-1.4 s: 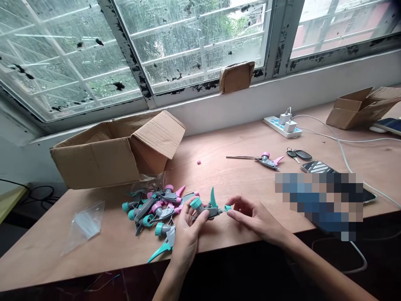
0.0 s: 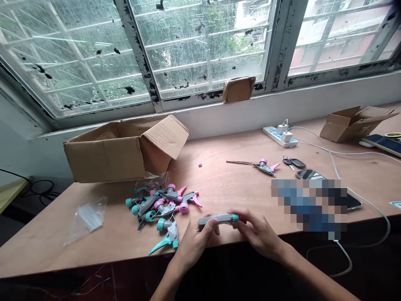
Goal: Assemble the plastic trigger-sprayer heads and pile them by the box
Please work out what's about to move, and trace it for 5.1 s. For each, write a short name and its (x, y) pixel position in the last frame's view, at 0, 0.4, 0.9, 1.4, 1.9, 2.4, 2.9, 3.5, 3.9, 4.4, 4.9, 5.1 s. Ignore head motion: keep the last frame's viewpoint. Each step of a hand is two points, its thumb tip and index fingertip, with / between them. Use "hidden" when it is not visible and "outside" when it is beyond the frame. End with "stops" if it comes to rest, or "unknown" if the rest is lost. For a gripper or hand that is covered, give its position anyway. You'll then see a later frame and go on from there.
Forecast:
grey and teal trigger-sprayer head: (217, 220) (219, 220) (225, 226) (217, 222) (219, 224) (219, 233) (218, 223) (221, 215) (223, 212) (218, 214) stops
small teal nozzle cap: (235, 218) (236, 215) (233, 215) (230, 214) (231, 216) (232, 226) (230, 221) (237, 212) (237, 207) (235, 220) stops
left hand: (216, 217)/(220, 234) (221, 222)/(223, 237) (228, 230)/(227, 241) (214, 213)/(224, 242) (209, 215)/(222, 222) (216, 214)/(217, 210) (221, 225)/(216, 211) (218, 219)/(222, 221) (225, 233)/(215, 201) (215, 215)/(217, 207) (222, 222)/(211, 198) (225, 225)/(212, 198)
right hand: (234, 221)/(228, 216) (232, 220)/(227, 215) (242, 213)/(242, 232) (234, 212)/(232, 214) (230, 218)/(231, 220) (231, 224)/(227, 221) (230, 219)/(229, 223) (234, 217)/(232, 211) (235, 209)/(233, 213) (230, 225)/(229, 215) (229, 226)/(234, 225) (230, 222)/(234, 223)

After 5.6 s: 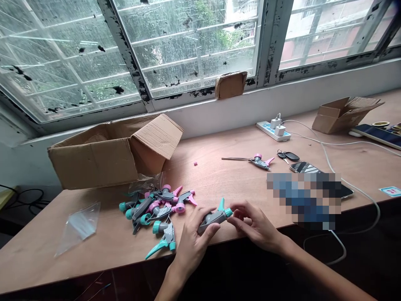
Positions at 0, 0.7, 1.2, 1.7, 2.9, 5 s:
grey and teal trigger-sprayer head: (214, 217) (212, 222) (212, 221) (213, 222) (213, 221) (219, 239)
small teal nozzle cap: (229, 212) (230, 217) (230, 217) (230, 218) (230, 218) (239, 239)
left hand: (219, 222)/(217, 210) (217, 219)/(219, 229) (216, 218)/(218, 228) (217, 218)/(219, 228) (216, 218)/(220, 226) (221, 234)/(219, 249)
right hand: (230, 221)/(227, 213) (230, 226)/(227, 214) (230, 224)/(228, 218) (231, 224)/(228, 218) (232, 223)/(228, 217) (239, 240)/(239, 247)

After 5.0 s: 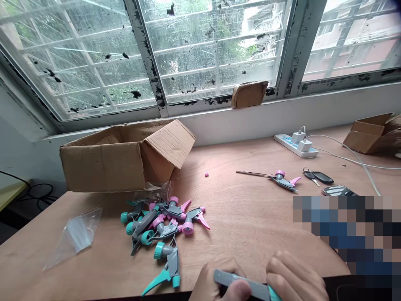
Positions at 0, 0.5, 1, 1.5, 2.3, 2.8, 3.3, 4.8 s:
grey and teal trigger-sprayer head: (243, 286) (248, 276) (243, 280) (250, 272) (260, 281) (172, 231) (177, 207) (205, 191)
small teal nozzle cap: (273, 294) (273, 285) (273, 277) (273, 269) (281, 271) (190, 208) hidden hidden
grey and pink trigger-sprayer head: (284, 181) (284, 181) (284, 181) (284, 181) (284, 181) (284, 181) hidden (230, 243)
left hand: (248, 282)/(241, 298) (257, 298)/(247, 275) (241, 271)/(241, 299) (254, 273)/outside (262, 288)/outside (181, 231)/(185, 226) (176, 213)/(178, 201) (233, 241)/(237, 233)

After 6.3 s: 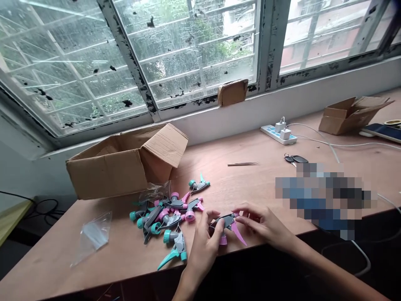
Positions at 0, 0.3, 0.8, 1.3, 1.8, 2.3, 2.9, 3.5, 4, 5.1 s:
left hand: (223, 220)/(222, 218) (223, 220)/(220, 213) (223, 221)/(220, 212) (223, 219)/(221, 213) (221, 218)/(219, 212) (222, 219)/(222, 213) (224, 221)/(222, 213) (222, 220)/(221, 212) (244, 250)/(229, 218) (238, 245)/(236, 215)
right hand: (236, 219)/(232, 219) (237, 211)/(238, 223) (236, 218)/(240, 231) (237, 220)/(233, 220) (237, 220)/(233, 217) (237, 221)/(234, 220) (237, 219)/(235, 226) (237, 223)/(235, 220) (240, 217)/(247, 232) (241, 216)/(236, 213)

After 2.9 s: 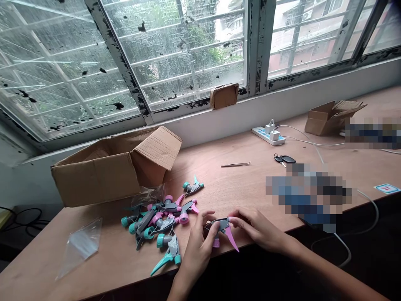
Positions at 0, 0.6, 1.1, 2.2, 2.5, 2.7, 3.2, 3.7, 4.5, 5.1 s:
grey and pink trigger-sprayer head: (221, 227) (220, 227) (224, 228) (225, 225) (223, 225) (226, 227) (226, 228) (221, 233) (219, 226) (229, 232)
left hand: (218, 222)/(216, 214) (216, 221)/(215, 213) (237, 250)/(223, 218) (231, 245)/(229, 215) (229, 245)/(228, 216) (234, 251)/(229, 217) (235, 253)/(230, 217) (228, 239)/(233, 226) (222, 230)/(226, 219) (232, 250)/(235, 219)
right hand: (230, 219)/(229, 227) (230, 223)/(228, 221) (233, 217)/(240, 231) (234, 216)/(229, 214) (235, 215)/(231, 216) (234, 215)/(234, 220) (236, 215)/(233, 219) (234, 220)/(235, 227) (235, 226)/(227, 221) (233, 214)/(241, 227)

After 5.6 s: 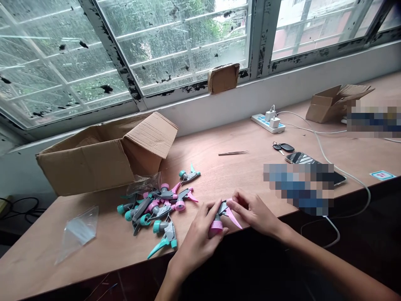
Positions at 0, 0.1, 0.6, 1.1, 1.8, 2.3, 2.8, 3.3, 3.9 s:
grey and pink trigger-sprayer head: (221, 213) (221, 215) (219, 227) (227, 236) (247, 242) (242, 236) (238, 226) (226, 220) (188, 203)
small pink nozzle cap: (231, 205) (231, 205) (236, 225) (246, 234) hidden hidden (251, 219) (237, 212) (192, 186)
left hand: (225, 231)/(226, 200) (228, 238)/(223, 201) (220, 224)/(221, 234) (226, 231)/(233, 243) (242, 231)/(264, 264) (249, 236)/(249, 235) (230, 220)/(249, 262) (222, 214)/(239, 237) (188, 211)/(190, 198)
right hand: (227, 203)/(237, 212) (228, 208)/(237, 216) (235, 234)/(234, 235) (248, 248)/(241, 240) (255, 224)/(274, 243) (245, 203)/(261, 227) (248, 225)/(259, 221) (232, 198)/(243, 219) (264, 208)/(266, 204)

